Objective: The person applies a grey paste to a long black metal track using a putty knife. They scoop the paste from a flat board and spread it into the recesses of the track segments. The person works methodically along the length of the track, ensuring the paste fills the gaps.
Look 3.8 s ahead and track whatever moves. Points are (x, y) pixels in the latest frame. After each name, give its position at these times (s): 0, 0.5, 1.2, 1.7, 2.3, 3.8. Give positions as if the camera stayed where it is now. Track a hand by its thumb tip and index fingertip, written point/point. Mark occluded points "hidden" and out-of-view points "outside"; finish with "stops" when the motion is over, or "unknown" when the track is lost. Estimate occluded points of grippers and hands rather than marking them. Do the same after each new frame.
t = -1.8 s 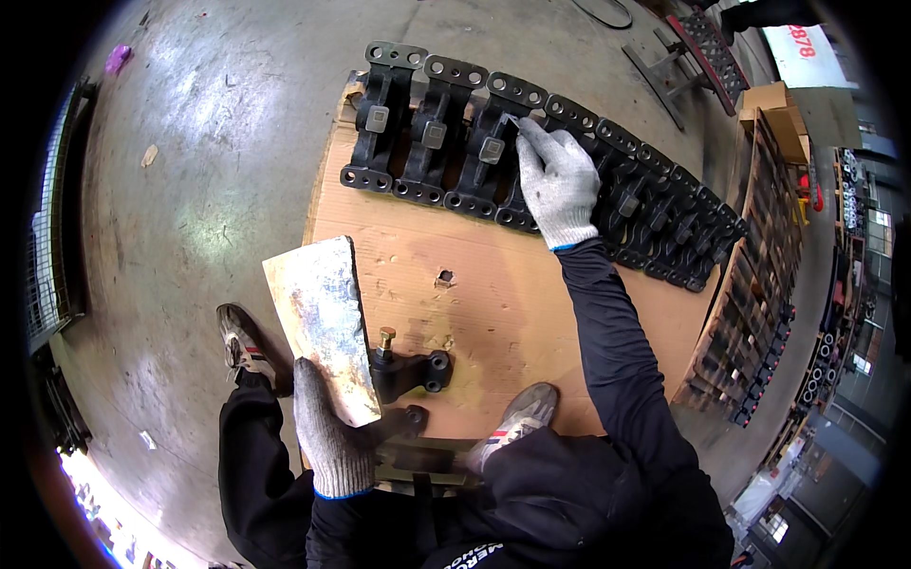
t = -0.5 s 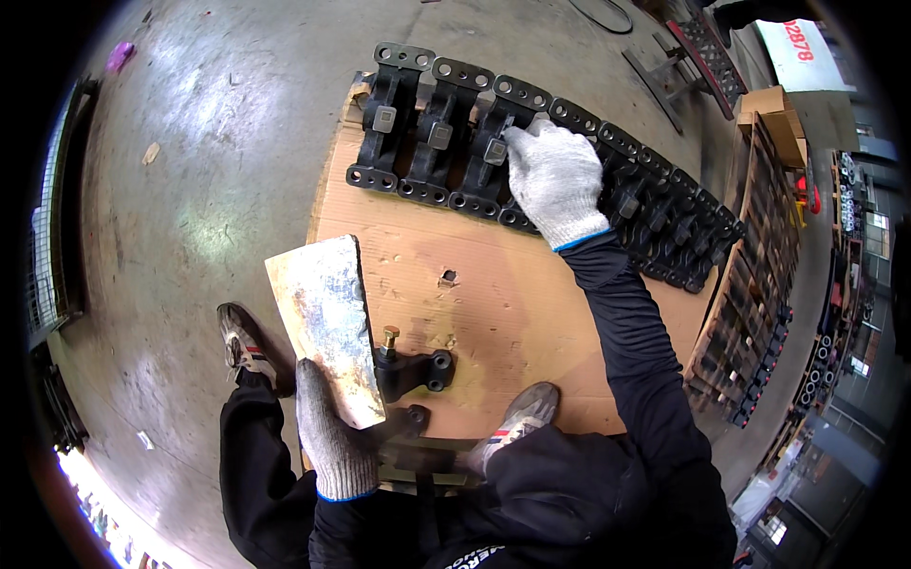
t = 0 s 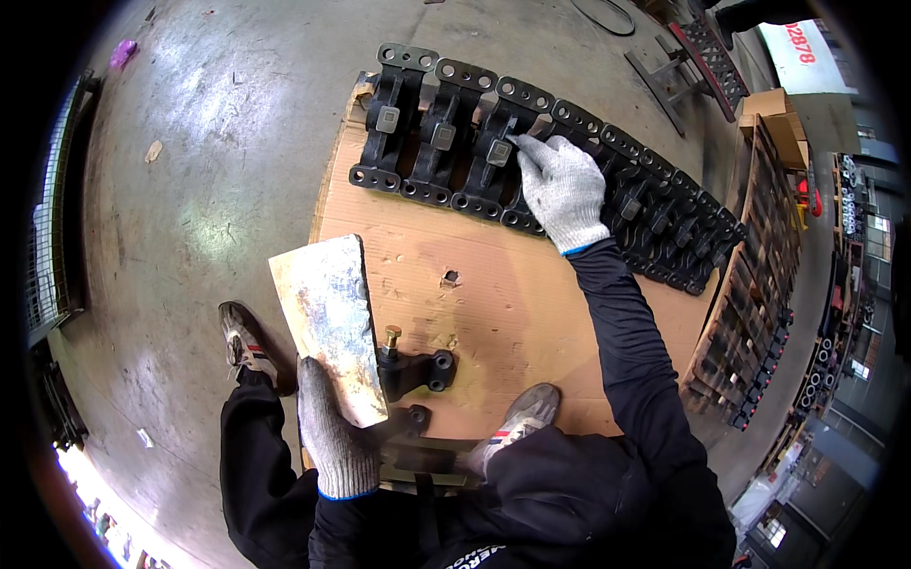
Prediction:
flat board with grey paste: (332, 326) (335, 324) (379, 308) (398, 293) (475, 283) (467, 287)
small metal putty blade: (512, 139) (513, 126) (520, 275) (500, 335) (563, 357) (579, 366)
left hand: (341, 378)/(336, 346) (308, 363)/(341, 338) (355, 343)/(374, 321) (427, 360)/(392, 321) (471, 353)/(457, 323) (459, 354)/(456, 327)
right hand: (527, 151)/(524, 140) (526, 144)/(526, 134) (539, 296)/(530, 278) (520, 362)/(519, 341) (564, 386)/(580, 358) (573, 391)/(591, 370)

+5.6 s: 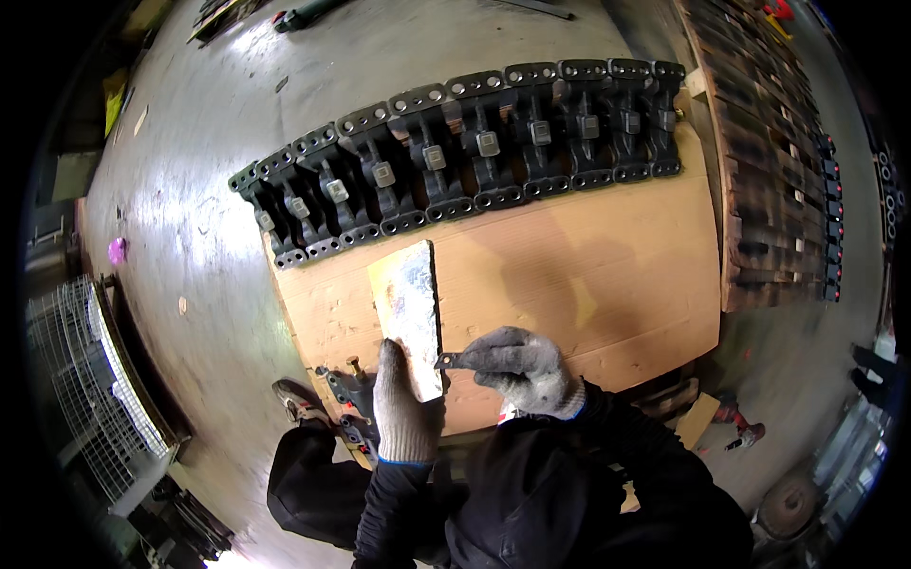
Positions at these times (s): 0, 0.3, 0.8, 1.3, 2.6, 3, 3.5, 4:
flat board with grey paste: (408, 316) (413, 313) (427, 306) (400, 307) (408, 313) (387, 320) (374, 319) (306, 323)
small metal putty blade: (450, 361) (468, 339) (457, 320) hidden (465, 339) (486, 286) (486, 291) (450, 301)
left hand: (428, 365)/(416, 350) (388, 340)/(409, 330) (401, 335)/(422, 321) (382, 338)/(402, 324) (417, 365)/(404, 335) (372, 350)/(390, 335) (401, 374)/(372, 344) (328, 386)/(290, 353)
right hand: (481, 379)/(468, 361) (491, 360)/(484, 342) (484, 335)/(464, 322) (490, 330)/(480, 311) (485, 336)/(474, 342) (504, 310)/(499, 293) (491, 311)/(486, 293) (470, 316)/(465, 297)

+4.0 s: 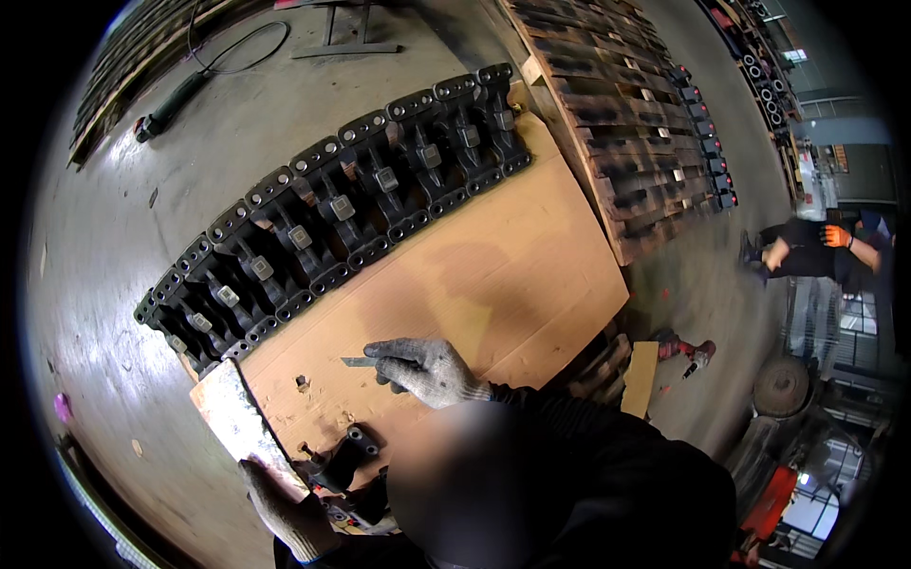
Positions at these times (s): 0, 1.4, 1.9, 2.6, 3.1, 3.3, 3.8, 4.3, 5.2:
flat board with grey paste: (248, 427) (255, 414) (255, 414) (294, 393) (295, 398) (295, 397) (294, 395) (283, 404) (272, 402)
small metal putty blade: (360, 361) (388, 346) (408, 333) (389, 346) (345, 400) (341, 408) (338, 408) (380, 336) (495, 131)
left hand: (292, 477)/(246, 459) (277, 463)/(252, 441) (285, 467)/(250, 442) (322, 438)/(287, 413) (289, 428)/(302, 418) (290, 428)/(301, 418) (292, 430)/(299, 420) (275, 433)/(294, 427) (282, 445)/(267, 431)
right hand: (382, 368)/(372, 353) (407, 353)/(399, 343) (427, 336)/(418, 326) (410, 359)/(402, 341) (372, 402)/(352, 392) (369, 408)/(348, 400) (368, 406)/(347, 401) (394, 342)/(375, 336) (495, 147)/(499, 129)

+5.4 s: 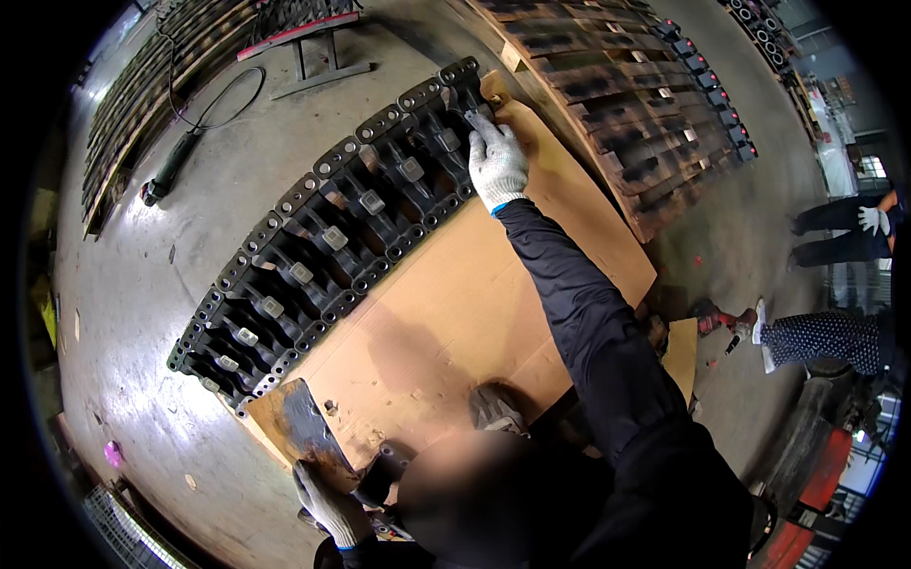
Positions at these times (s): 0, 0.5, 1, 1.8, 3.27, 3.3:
flat board with grey paste: (302, 434) (307, 429) (310, 428) (318, 430) stops
left hand: (302, 471)/(300, 458) (325, 472)/(303, 459) (323, 468)/(311, 454) (326, 468)/(319, 455) (343, 477)/(317, 455) (343, 476)/(317, 455)

